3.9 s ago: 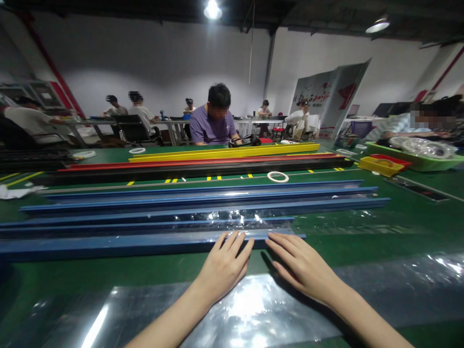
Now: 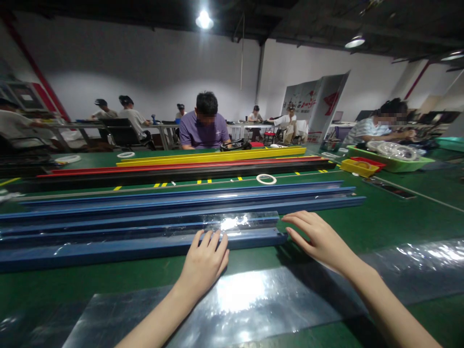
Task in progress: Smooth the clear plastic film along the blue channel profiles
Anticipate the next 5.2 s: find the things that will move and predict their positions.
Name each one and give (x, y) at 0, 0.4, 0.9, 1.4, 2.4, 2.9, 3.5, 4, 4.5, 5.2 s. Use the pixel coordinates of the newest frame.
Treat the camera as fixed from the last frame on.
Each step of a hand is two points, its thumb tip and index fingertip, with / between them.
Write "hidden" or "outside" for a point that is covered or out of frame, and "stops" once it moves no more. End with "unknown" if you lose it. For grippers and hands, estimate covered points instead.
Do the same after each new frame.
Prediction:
blue channel profile: (142, 249) (144, 248) (151, 245) (153, 246) (152, 247) (155, 247) (153, 248) stops
clear plastic film strip: (145, 234) (145, 234) (152, 236) (154, 237) (153, 238) (156, 239) (155, 239) stops
left hand: (226, 248)/(228, 237) (236, 244)/(232, 235) stops
right hand: (289, 231)/(282, 224) (284, 240)/(275, 228) (286, 239)/(275, 231) (286, 239)/(278, 231) (284, 238)/(278, 233) (284, 238)/(279, 236) stops

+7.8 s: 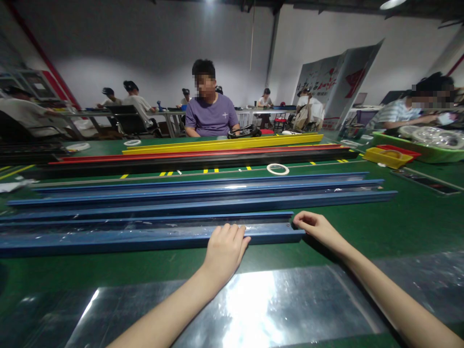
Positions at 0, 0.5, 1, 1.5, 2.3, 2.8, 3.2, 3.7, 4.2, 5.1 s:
left hand: (248, 238)/(245, 230) (248, 238)/(245, 231) (247, 237)/(247, 233) (251, 251)/(259, 244) (245, 236)/(244, 229) (245, 236)/(241, 231) (246, 236)/(241, 229) (245, 236)/(241, 234) stops
right hand: (294, 222)/(295, 226) (292, 222)/(295, 226) (294, 222)/(297, 225) (301, 214)/(302, 218) (296, 216)/(297, 216) (294, 217)/(294, 222) (292, 219)/(295, 224) stops

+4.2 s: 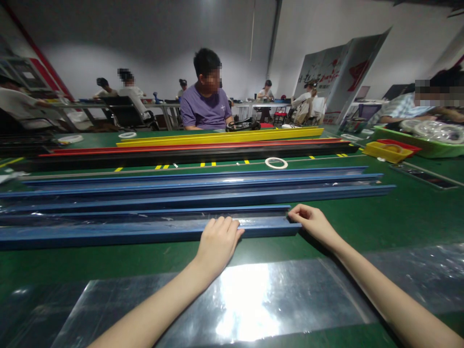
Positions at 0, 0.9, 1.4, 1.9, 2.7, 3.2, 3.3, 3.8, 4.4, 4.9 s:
blue channel profile: (149, 234) (150, 233) (149, 234) (149, 234) (149, 234) (147, 233) (148, 233) (142, 234) (133, 235) (132, 236)
clear plastic film strip: (150, 224) (151, 224) (150, 224) (150, 224) (150, 224) (149, 223) (149, 223) (143, 224) (134, 225) (134, 225)
right hand: (289, 214)/(291, 219) (289, 215)/(291, 219) (290, 215)/(291, 219) (290, 215)/(289, 218) (287, 215)/(288, 218) (287, 215)/(288, 218) (288, 214)/(289, 217) (298, 207)/(296, 210) (263, 213)/(266, 221) (244, 212)/(251, 221)

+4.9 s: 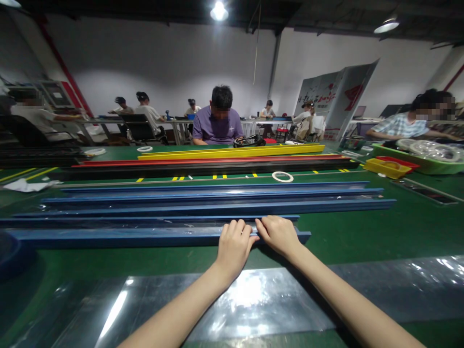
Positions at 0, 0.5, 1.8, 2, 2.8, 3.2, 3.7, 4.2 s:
blue channel profile: (161, 239) (164, 238) (194, 238) (195, 238) (191, 238) (191, 238) (191, 238) (213, 236)
clear plastic film strip: (162, 229) (165, 228) (194, 229) (195, 229) (191, 229) (191, 230) (191, 229) (211, 228)
right hand: (258, 220)/(263, 230) (264, 222)/(272, 229) (309, 222)/(312, 234) (310, 220)/(315, 234) (268, 221)/(274, 232) (252, 219)/(258, 229) (253, 219)/(260, 230) (286, 218)/(293, 230)

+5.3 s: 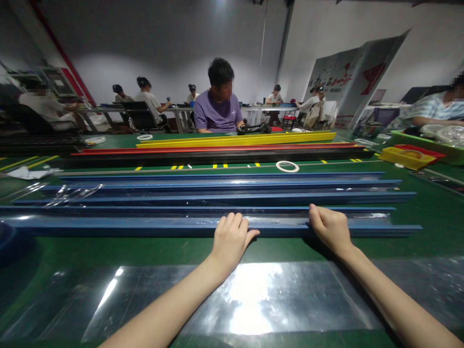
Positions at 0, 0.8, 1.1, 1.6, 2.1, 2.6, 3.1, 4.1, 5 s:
right hand: (311, 208)/(316, 226) (318, 206)/(316, 224) (327, 208)/(316, 217) (318, 212)/(310, 219) (316, 215)/(307, 217) (313, 217)/(306, 218) (313, 217)/(306, 218) (288, 220)/(292, 229) (267, 214)/(271, 223)

